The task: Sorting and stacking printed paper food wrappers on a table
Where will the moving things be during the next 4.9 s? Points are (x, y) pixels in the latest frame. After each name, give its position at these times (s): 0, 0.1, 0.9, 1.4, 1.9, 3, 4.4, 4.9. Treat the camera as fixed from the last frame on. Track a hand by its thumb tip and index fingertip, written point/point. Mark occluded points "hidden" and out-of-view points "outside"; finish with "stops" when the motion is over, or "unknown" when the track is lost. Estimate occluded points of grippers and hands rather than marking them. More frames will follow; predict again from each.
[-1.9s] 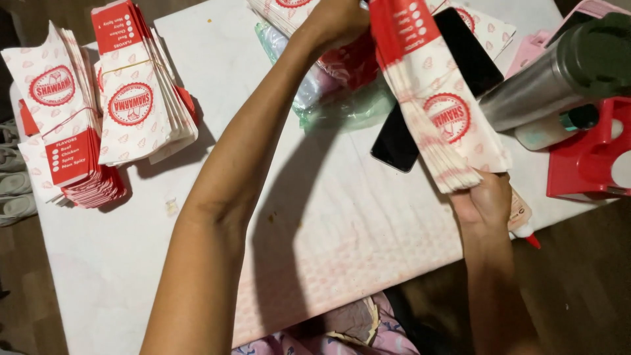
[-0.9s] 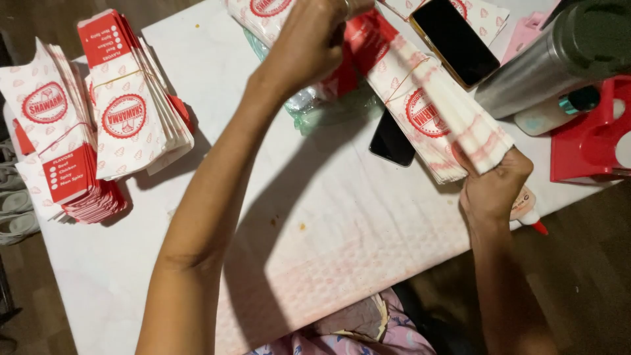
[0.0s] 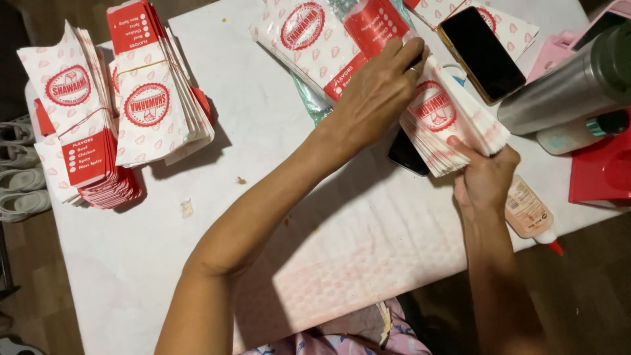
wrapper bundle with tan rubber band: (424, 79) (423, 80) (419, 97) (420, 98) (352, 77) (321, 190) (314, 230) (291, 215)
clear plastic sleeve of wrappers: (335, 49) (332, 51) (313, 65) (306, 78) (299, 93) (285, 205) (289, 256) (274, 249)
left hand: (418, 69)/(406, 76) (415, 68)/(410, 63) (399, 42)/(398, 55) (397, 72)/(395, 74) (394, 91)/(395, 90) (403, 207)/(395, 211) (330, 342)/(348, 263) (402, 277)/(391, 215)
right hand: (449, 139)/(470, 122) (446, 136)/(468, 118) (439, 133)/(457, 107) (456, 129)/(447, 94) (423, 135)/(433, 113) (397, 219)/(398, 202) (381, 261)/(383, 228) (371, 230)/(383, 221)

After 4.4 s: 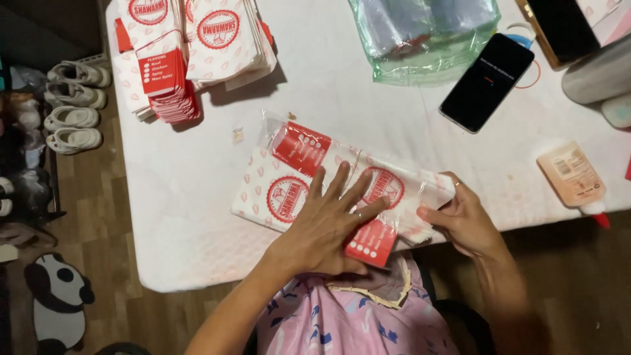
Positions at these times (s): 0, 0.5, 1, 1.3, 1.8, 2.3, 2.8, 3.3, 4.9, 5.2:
wrapper bundle with tan rubber band: (355, 176) (336, 158) (326, 161) (343, 169) (302, 162) (312, 175) (299, 178) (291, 179) (252, 187) (265, 184)
clear plastic sleeve of wrappers: (330, 192) (316, 186) (316, 192) (313, 195) (302, 196) (301, 202) (279, 192) (272, 192) (222, 193) (250, 200)
plastic-wrapped pack of wrappers: hidden hidden hidden hidden hidden hidden hidden hidden (307, 46) (146, 225)
green packet of plastic sleeves: (424, 25) (424, 25) (424, 25) (424, 25) (424, 25) (424, 25) (424, 25) (415, 22) (337, 162) (337, 162)
left hand: (360, 272)/(391, 198) (443, 219)/(440, 160) (435, 206)/(436, 146) (364, 188)/(351, 143) (372, 202)/(363, 158) (396, 280)/(378, 226) (307, 273)/(322, 251) (344, 252)/(332, 242) (245, 84)/(236, 61) (130, 294)/(115, 276)
right hand: (417, 212)/(424, 181) (414, 178)/(427, 171) (411, 163)/(408, 159) (390, 191)/(400, 143) (349, 209)/(361, 160) (366, 154)/(360, 137) (350, 194)/(369, 199) (430, 72)/(429, 42) (373, 71)/(378, 46) (279, 165)/(291, 150)

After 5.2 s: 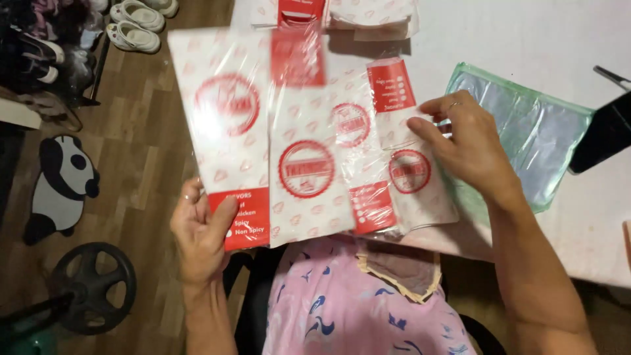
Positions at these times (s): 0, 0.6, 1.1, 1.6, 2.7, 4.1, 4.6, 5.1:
wrapper bundle with tan rubber band: (402, 143) (398, 154) (419, 170) (414, 147) (482, 159) (332, 151) (332, 146) (331, 157)
clear plastic sleeve of wrappers: (380, 153) (369, 160) (389, 168) (379, 142) (469, 153) (362, 148) (361, 145) (359, 153)
plastic-wrapped pack of wrappers: (266, 138) (260, 170) (281, 170) (300, 151) (346, 159) (298, 111) hidden hidden
left hand: (234, 196)/(220, 175) (236, 211)/(230, 198) (252, 210)/(247, 201) (282, 158)/(319, 159) (320, 177)/(313, 153) (334, 244)/(314, 171) (326, 228)/(309, 221) (323, 240)/(294, 205)
right hand: (412, 131)/(424, 121) (385, 142)/(412, 135) (419, 152)/(435, 111) (409, 130)/(425, 97) (479, 105)/(508, 105) (389, 239)/(389, 184) (405, 238)/(400, 221) (395, 243)/(403, 228)

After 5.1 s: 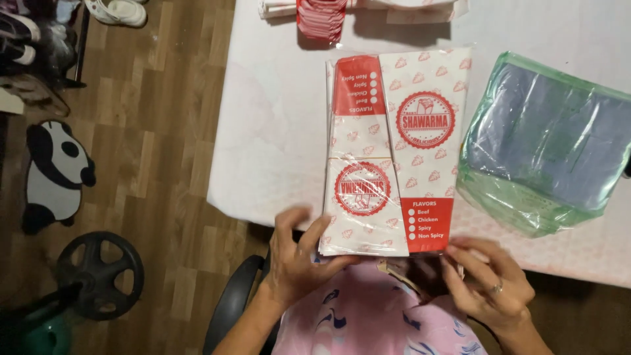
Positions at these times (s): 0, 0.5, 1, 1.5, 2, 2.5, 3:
wrapper bundle with dark red rubber band: (320, 18) (320, 18) (320, 18) outside outside (332, 3) (352, 162)
wrapper bundle with yellow rubber band: (414, 8) (414, 8) (414, 8) outside outside outside (451, 171)
left hand: (359, 255)/(328, 220) (340, 242)/(329, 233) (281, 124)/(260, 138) outside outside outside (352, 190)/(326, 142)
right hand: (438, 258)/(451, 244) (437, 270)/(432, 243) (512, 94)/(515, 95) outside outside outside (461, 202)/(459, 166)

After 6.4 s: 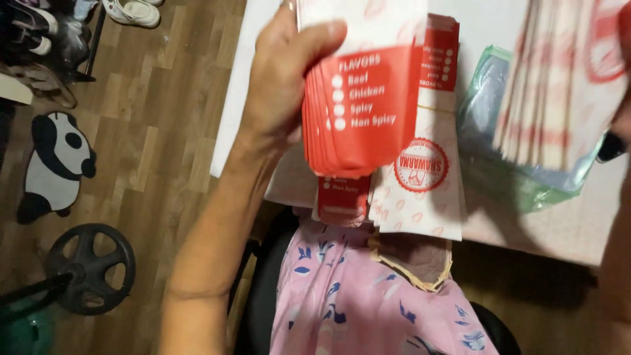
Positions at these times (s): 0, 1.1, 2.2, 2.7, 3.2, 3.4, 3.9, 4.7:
wrapper bundle with dark red rubber band: (343, 192) (343, 192) (343, 192) (343, 192) (343, 192) (343, 192) (397, 233) hidden
wrapper bundle with yellow rubber band: (424, 128) (424, 128) (424, 128) (424, 128) (424, 128) (424, 128) (474, 236) hidden
wrapper bundle with blue rubber band: (562, 69) (430, 120) (394, 192) (394, 192) (359, 114) (359, 113) (353, 105) (434, 37)
wrapper bundle with orange rubber band: (363, 59) (263, 75) (321, 89) (490, 119) (437, 120) (432, 121) (439, 122) (539, 55)
left hand: (340, 27)/(329, 18) (236, 103)/(171, 43) (305, 120)/(297, 74) (402, 100)/(407, 58) (366, 142)/(329, 74) (362, 138)/(320, 78) (364, 139)/(334, 99) (476, 62)/(456, 31)
right hand: (563, 95)/(568, 49) (451, 142)/(460, 129) (469, 115)/(440, 121) (500, 132)/(511, 86) (425, 146)/(460, 97) (442, 133)/(475, 98) (427, 123)/(443, 114) (564, 37)/(514, 36)

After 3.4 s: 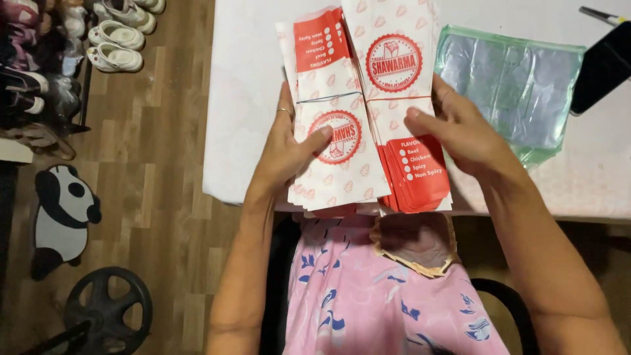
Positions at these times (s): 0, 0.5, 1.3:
wrapper bundle with blue rubber band: (330, 106) (324, 101) (384, 23)
wrapper bundle with orange rubber band: (399, 101) (403, 99) (482, 19)
left hand: (333, 126)/(287, 80) (337, 128)/(305, 98) (422, 35)/(403, 12)
right hand: (408, 109)/(435, 72) (387, 100)/(409, 93) outside/(457, 7)

